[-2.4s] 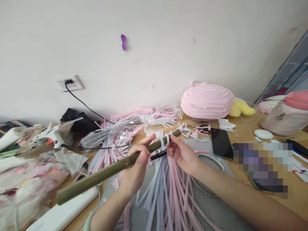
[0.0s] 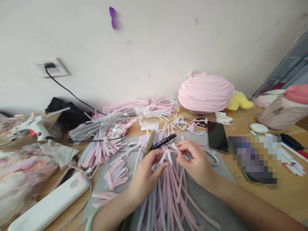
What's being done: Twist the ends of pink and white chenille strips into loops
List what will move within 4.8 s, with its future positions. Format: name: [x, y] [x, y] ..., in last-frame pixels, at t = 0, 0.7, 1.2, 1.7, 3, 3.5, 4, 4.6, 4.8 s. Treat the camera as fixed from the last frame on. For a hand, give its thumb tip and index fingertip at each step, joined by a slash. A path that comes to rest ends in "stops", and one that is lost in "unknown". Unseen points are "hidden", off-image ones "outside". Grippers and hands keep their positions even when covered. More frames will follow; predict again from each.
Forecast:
green bamboo stick: [140, 178] [140, 178] [140, 178] [140, 178] [140, 178] [140, 178] [140, 178] [140, 178] [130, 189]
white chenille strip: [168, 155] [168, 184] [170, 179] [168, 172] [149, 183] [149, 157] [155, 144] [161, 163] [163, 165]
left hand: [167, 164]/[165, 155] [168, 179]/[170, 175] [169, 177]/[169, 176] [166, 169]/[167, 169] [155, 187]/[158, 183] [138, 153]/[141, 159] [148, 140]/[148, 148] [148, 145]/[148, 150] [150, 148]/[149, 152]
right hand: [180, 153]/[179, 154] [176, 170]/[174, 174] [175, 165]/[172, 168] [172, 159]/[170, 163] [149, 207]/[147, 180] [158, 163]/[164, 160] [150, 140]/[148, 145] [153, 144]/[149, 141] [153, 143]/[149, 142]

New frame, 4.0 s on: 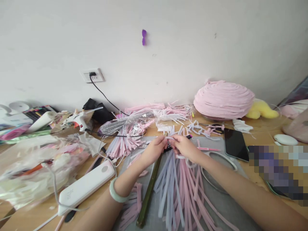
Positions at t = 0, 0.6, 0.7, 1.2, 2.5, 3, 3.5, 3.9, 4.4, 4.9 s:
green bamboo stick: [154, 176] [154, 176] [153, 178] [157, 162] [159, 160] [135, 176] [143, 155] [142, 152] [144, 162] [153, 156]
white chenille strip: [173, 144] [177, 162] [179, 164] [194, 151] [177, 156] [183, 161] [168, 139] [201, 123] [188, 129] [188, 145]
left hand: [167, 139]/[167, 146] [166, 144]/[165, 150] [167, 147]/[165, 151] [174, 142]/[180, 146] [172, 156]/[178, 149] [172, 170]/[184, 165] [161, 143]/[168, 128] [159, 148]/[174, 133] [175, 159]/[183, 146] [170, 146]/[172, 135]
right hand: [169, 139]/[166, 144] [170, 143]/[166, 141] [171, 142]/[167, 142] [181, 145]/[180, 148] [184, 158]/[183, 161] [188, 160]/[188, 167] [174, 150]/[169, 145] [188, 127]/[184, 129] [184, 135]/[186, 145] [183, 148]/[178, 143]

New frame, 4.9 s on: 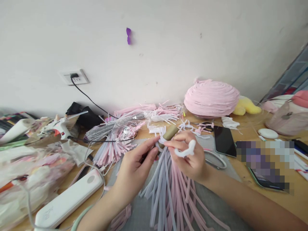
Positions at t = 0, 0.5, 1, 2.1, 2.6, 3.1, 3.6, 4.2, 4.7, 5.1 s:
green bamboo stick: [137, 164] [141, 164] [142, 166] [135, 165] [106, 189] [122, 179] [125, 171] [124, 172] [133, 168] [135, 169]
white chenille strip: [176, 148] [172, 145] [163, 148] [157, 141] [168, 157] [158, 141] [158, 142] [162, 142] [162, 141] [164, 140]
left hand: [158, 150]/[160, 138] [157, 147]/[158, 136] [159, 153]/[163, 141] [151, 148]/[154, 136] [156, 173]/[173, 164] [154, 156]/[157, 148] [152, 153]/[155, 149] [155, 154]/[155, 144] [161, 155]/[154, 150] [165, 158]/[158, 147]
right hand: [171, 151]/[164, 147] [167, 148]/[165, 146] [168, 142]/[166, 143] [171, 139]/[167, 141] [167, 152]/[168, 160] [164, 145]/[160, 144] [163, 144]/[164, 144] [171, 138]/[168, 134] [174, 134]/[169, 133] [176, 136]/[177, 135]

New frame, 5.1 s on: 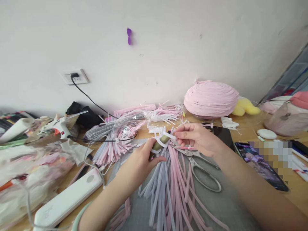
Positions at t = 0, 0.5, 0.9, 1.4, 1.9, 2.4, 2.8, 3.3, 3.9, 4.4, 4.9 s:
green bamboo stick: [135, 169] [140, 166] [138, 178] stops
white chenille strip: [164, 139] [191, 122] [177, 145] [173, 155] [178, 168] [180, 175] [177, 173] [179, 158] [178, 162] [171, 155] [174, 167]
left hand: [164, 157]/[157, 147] [163, 160]/[164, 148] [170, 161]/[173, 155] [160, 146]/[166, 154] [172, 155]/[174, 164] [177, 157]/[180, 168] [175, 157]/[175, 163] [184, 167]/[178, 161] [181, 185]/[178, 149] [174, 156]/[175, 157] [176, 161]/[173, 157]
right hand: [175, 135]/[176, 135] [199, 119]/[202, 118] [187, 144]/[189, 145] [186, 157]/[189, 156] [187, 158]/[179, 159] [188, 161]/[182, 167] [183, 162]/[182, 162] [185, 150]/[185, 150] [185, 153]/[185, 149] [181, 154]/[181, 154] [177, 161]/[176, 161]

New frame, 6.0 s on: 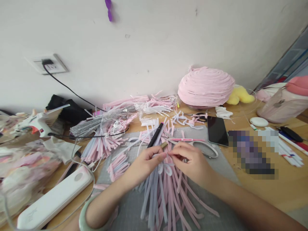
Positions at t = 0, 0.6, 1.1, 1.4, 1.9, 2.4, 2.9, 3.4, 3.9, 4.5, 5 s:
white chenille strip: [165, 166] [170, 167] [167, 151] [172, 153] [170, 153] [172, 164] [171, 159] [167, 161] [167, 165] [170, 160] [166, 153]
left hand: [167, 152]/[160, 164] [170, 155]/[168, 163] [159, 146]/[158, 152] [166, 151]/[162, 158] [166, 150]/[164, 154] [168, 174]/[180, 166] [163, 172]/[166, 171] [162, 168]/[163, 170] [166, 164]/[165, 167] [169, 159]/[167, 163] [161, 153]/[164, 152]
right hand: [174, 156]/[167, 157] [171, 155]/[166, 153] [166, 158]/[166, 172] [167, 154]/[173, 163] [169, 153]/[172, 163] [168, 168]/[170, 170] [167, 176]/[171, 176] [166, 168]/[167, 171] [172, 160]/[168, 159] [172, 154]/[169, 156] [169, 155]/[171, 159]

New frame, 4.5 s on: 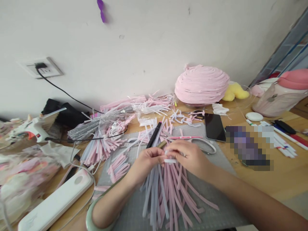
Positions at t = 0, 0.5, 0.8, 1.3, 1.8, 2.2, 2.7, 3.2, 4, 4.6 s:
white chenille strip: [169, 158] [165, 151] [164, 150] [165, 150] [165, 149] [164, 149] [164, 152] [167, 153] [164, 151] [162, 148]
left hand: [169, 157]/[166, 161] [160, 151]/[163, 150] [164, 151]/[166, 152] [165, 152]/[167, 155] [166, 154]/[168, 153] [166, 152]/[162, 161] [161, 154]/[165, 157] [169, 158]/[166, 166] [167, 151]/[169, 150] [164, 148]/[163, 150]
right hand: [171, 152]/[168, 154] [169, 153]/[170, 156] [169, 154]/[171, 157] [168, 148]/[173, 155] [169, 149]/[171, 153] [170, 151]/[169, 155] [167, 154]/[169, 163] [168, 155]/[169, 159] [165, 157]/[172, 164] [166, 158]/[164, 158]

